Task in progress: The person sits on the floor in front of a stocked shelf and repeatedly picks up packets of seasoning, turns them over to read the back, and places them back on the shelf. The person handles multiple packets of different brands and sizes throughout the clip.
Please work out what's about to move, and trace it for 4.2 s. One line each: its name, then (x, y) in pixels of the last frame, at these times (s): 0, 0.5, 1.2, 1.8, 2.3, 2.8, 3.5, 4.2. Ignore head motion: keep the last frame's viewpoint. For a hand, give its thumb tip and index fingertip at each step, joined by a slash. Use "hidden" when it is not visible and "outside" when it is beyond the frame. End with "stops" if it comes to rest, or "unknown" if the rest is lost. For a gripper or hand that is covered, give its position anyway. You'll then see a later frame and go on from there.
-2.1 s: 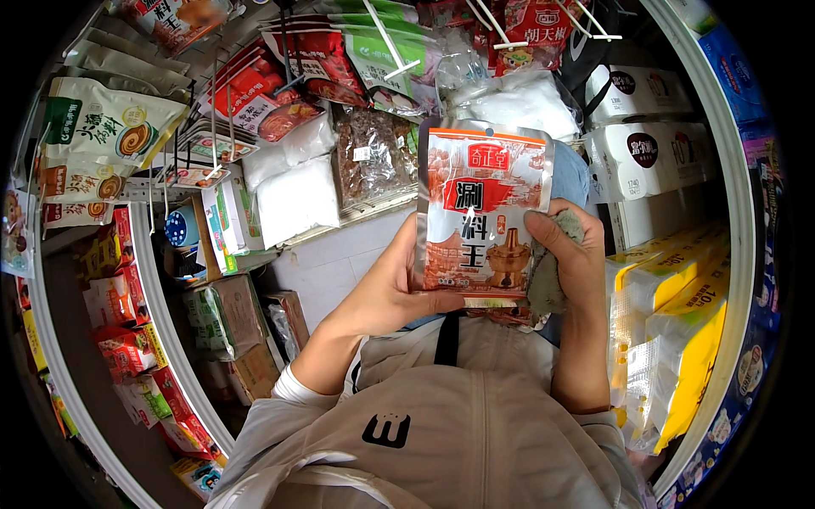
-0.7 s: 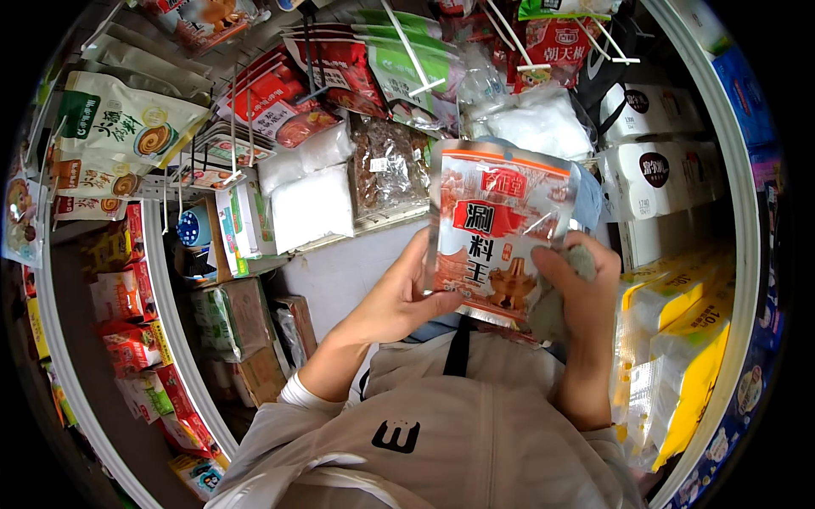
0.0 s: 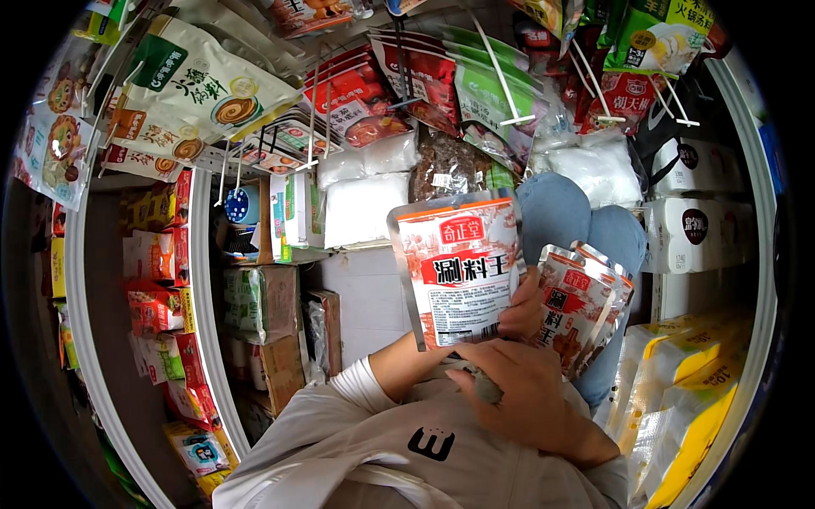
red and white seasoning packet: (461, 271) (472, 280) (522, 264) (520, 278) (285, 62) (301, 59) outside outside
red and white seasoning packet: (568, 309) (568, 309) (568, 309) (557, 323) (549, 334) (548, 334) (549, 329) (554, 326)
grey-green cloth: (481, 382) (492, 378) (560, 334) (584, 317) (577, 312) (590, 309) (604, 302) (615, 308)
left hand: (499, 259)/(509, 302) (511, 269)/(519, 312) (478, 236)/(486, 250) (500, 270)/(491, 230) (227, 62)/(232, 50) (248, 48)/(253, 53) (364, 17)/outside outside
right hand: (457, 378)/(463, 351) (468, 372)/(474, 345) (523, 319)/(540, 306) (546, 300)/(547, 296) (540, 297)/(535, 297) (557, 288)/(552, 295) (568, 283)/(562, 274) (580, 286)/(576, 282)

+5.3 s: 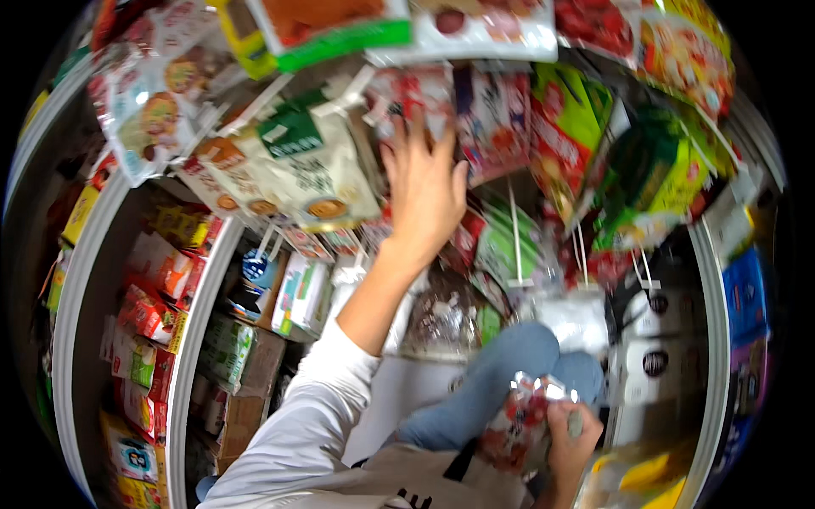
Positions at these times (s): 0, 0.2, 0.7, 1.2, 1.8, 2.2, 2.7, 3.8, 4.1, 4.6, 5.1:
red and white seasoning packet: (414, 115) (404, 130) (404, 130) (404, 130) (404, 130) (404, 130) (404, 130) (404, 130) (404, 130) hidden hidden
red and white seasoning packet: (522, 424) (525, 422) (526, 426) (533, 424) (425, 364) (427, 375) (482, 383) (399, 186) (385, 187) (416, 149) (411, 128)
red and white seasoning packet: hidden hidden (559, 389) (559, 389) (539, 414) (538, 413) (550, 404) (520, 433) (520, 432) (519, 433) (527, 425)
grey-green cloth: (574, 424) (587, 428) (563, 436) (562, 452) (548, 433) (530, 436) (516, 429) (534, 413) (539, 413) (544, 413) (578, 421)
left hand: (457, 169)/(446, 120) (486, 315)/(492, 293) (499, 399)/(500, 386) (500, 394)/(500, 381) (450, 348)/(452, 368) (444, 359)/(453, 385) (441, 339)/(458, 345) (373, 157)/(367, 149) (373, 207)/(308, 172) (465, 182)/(413, 110) (454, 197)/(435, 144)
right hand: (552, 408)/(550, 410) (569, 416)/(570, 419) (550, 433)/(558, 436) (549, 430)/(550, 430) (522, 429)/(515, 429) (497, 431)/(496, 429) (491, 424)/(498, 418) (504, 400)/(504, 400) (510, 400)/(510, 401) (517, 397)/(518, 399) (555, 405)/(555, 409)

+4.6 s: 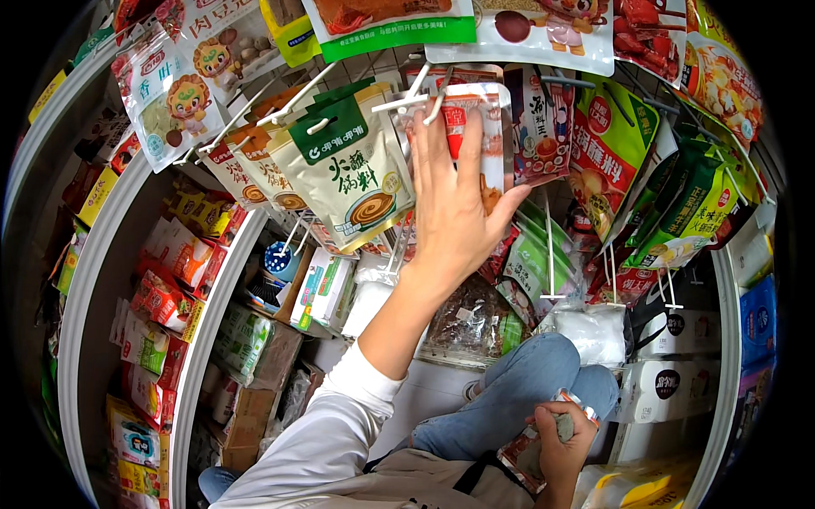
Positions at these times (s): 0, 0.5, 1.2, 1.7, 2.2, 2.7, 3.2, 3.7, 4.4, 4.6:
red and white seasoning packet: (471, 150) (463, 127) (459, 135) (459, 135) (459, 135) (459, 135) (459, 135) (459, 135) hidden hidden
red and white seasoning packet: (537, 445) (545, 437) (551, 441) (475, 410) (481, 408) (532, 420) (442, 223) (446, 197) (460, 162) (469, 130)
grey-green cloth: (564, 428) (594, 437) (586, 457) (503, 474) (520, 467) (566, 449) (568, 427) (562, 422) (567, 417) (568, 417)
left hand: (515, 189)/(473, 109) (499, 202)/(487, 147) (525, 447)/(540, 412) (520, 399)/(503, 422) (522, 391)/(511, 414) (505, 407)/(514, 391) (419, 201)/(424, 199) (412, 154)/(433, 162) (503, 202)/(471, 128) (512, 170)/(471, 100)
right hand: (540, 410)/(541, 412) (575, 420)/(574, 424) (571, 445)/(577, 451) (481, 467)/(497, 457) (494, 457)/(511, 450) (534, 439)/(542, 433) (543, 411)/(539, 416) (541, 406)/(538, 411) (545, 402)/(542, 409) (545, 402)/(542, 405)

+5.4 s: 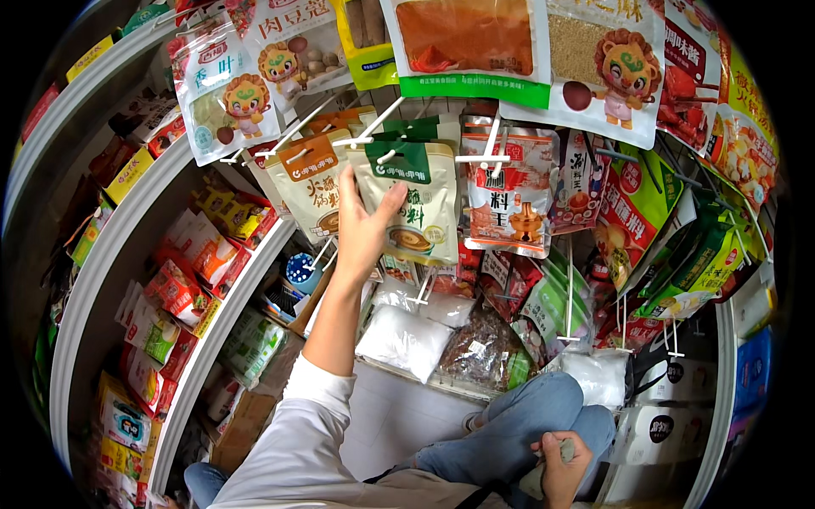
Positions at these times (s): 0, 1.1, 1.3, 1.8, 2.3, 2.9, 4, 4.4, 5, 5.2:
grey-green cloth: (565, 452) (564, 457) (550, 458) outside outside (551, 506) (556, 482) (549, 495) (546, 490) (546, 489)
green and yellow dipping sauce packet: (407, 201) (356, 277) (419, 384) (527, 463) (532, 455) (543, 448) (572, 426) (550, 430) (544, 424) (544, 425)
green and yellow dipping sauce packet: (414, 132) (402, 267) (467, 382) (562, 473) (561, 470) hidden hidden hidden (580, 449) (580, 449)
green and cream dipping sauce packet: hidden (430, 256) (495, 372) hidden hidden hidden hidden hidden hidden hidden
green and cream dipping sauce packet: hidden (442, 251) (507, 364) hidden hidden hidden hidden hidden hidden hidden
left hand: (404, 186)/(368, 159) (348, 261)/(357, 236) (417, 367)/(426, 350) (527, 438)/(533, 442) (489, 460)/(496, 449) (501, 452)/(503, 443) (513, 496)/(552, 464) (508, 464)/(522, 417) stops
right hand: (546, 437)/(544, 435) (548, 439)/(546, 446) (526, 452)/(526, 446) outside/(548, 489) (541, 492)/(541, 496) (548, 489)/(548, 491) (536, 469)/(549, 445) (541, 469)/(545, 452) (541, 461)/(542, 449) (543, 461)/(544, 450)

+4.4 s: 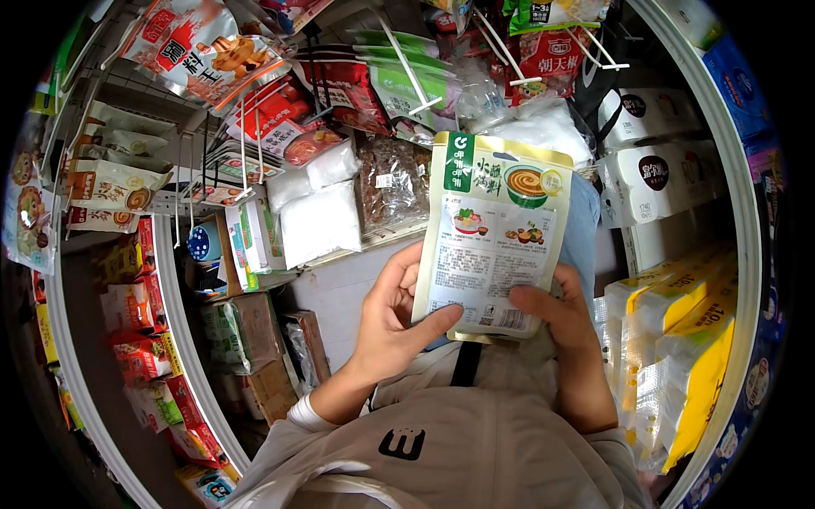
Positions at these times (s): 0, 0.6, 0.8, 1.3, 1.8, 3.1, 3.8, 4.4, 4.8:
grey-green cloth: (548, 324) (541, 318) (540, 317) (539, 324) (542, 330) (545, 329) (524, 319) stops
green and yellow dipping sauce packet: (493, 235) (481, 232) (481, 233) (481, 235) (480, 237) (484, 232) (533, 267) stops
green and yellow dipping sauce packet: hidden (553, 243) (553, 243) (553, 243) (553, 243) hidden (479, 276) stops
left hand: (459, 311)/(438, 241) (454, 308)/(427, 246) (460, 310)/(427, 246) (460, 320)/(427, 246) (457, 335)/(429, 242) (453, 324)/(421, 241) (450, 294)/(445, 261) (450, 295)/(447, 270) (459, 300)/(451, 272)
right hand: (514, 295)/(507, 268) (509, 281)/(503, 264) (510, 282)/(505, 264) (513, 285)/(506, 268) (520, 276)/(509, 259) (534, 270)/(515, 269) (514, 308)/(523, 310) stops

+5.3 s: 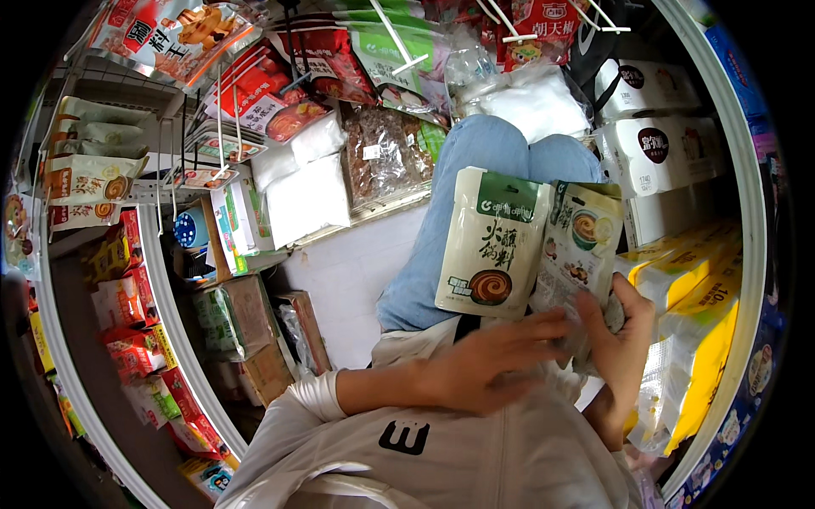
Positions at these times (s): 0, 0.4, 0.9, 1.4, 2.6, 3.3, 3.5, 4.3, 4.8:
grey-green cloth: (611, 314) (624, 312) (639, 303) (591, 284) (603, 288) hidden hidden hidden hidden
green and yellow dipping sauce packet: (599, 248) (608, 256) (612, 255) (502, 251) (546, 258) (600, 286) (631, 313) (659, 292) (661, 285)
green and yellow dipping sauce packet: (577, 258) (580, 268) (587, 267) hidden (479, 249) (588, 292) (599, 332) (627, 331) (629, 320)
green and cream dipping sauce packet: (493, 244) (492, 243) (493, 247) hidden hidden (497, 247) (497, 247) (571, 280) (569, 284)
left hand: (532, 382)/(562, 356) (442, 259)/(440, 248) (448, 262)/(444, 256) (436, 250)/(438, 245) (447, 266)/(455, 253) (556, 374)/(584, 302) (540, 403)/(576, 354) (548, 408)/(576, 385) (542, 417)/(568, 409)
right hand: (585, 295)/(595, 298) (599, 294)/(602, 285) (612, 288)/(610, 275) (560, 273)/(567, 268) (588, 267)/(594, 273) (593, 259)/(577, 243) (624, 277)/(592, 259) (631, 283)/(597, 270) (621, 272)/(582, 262)

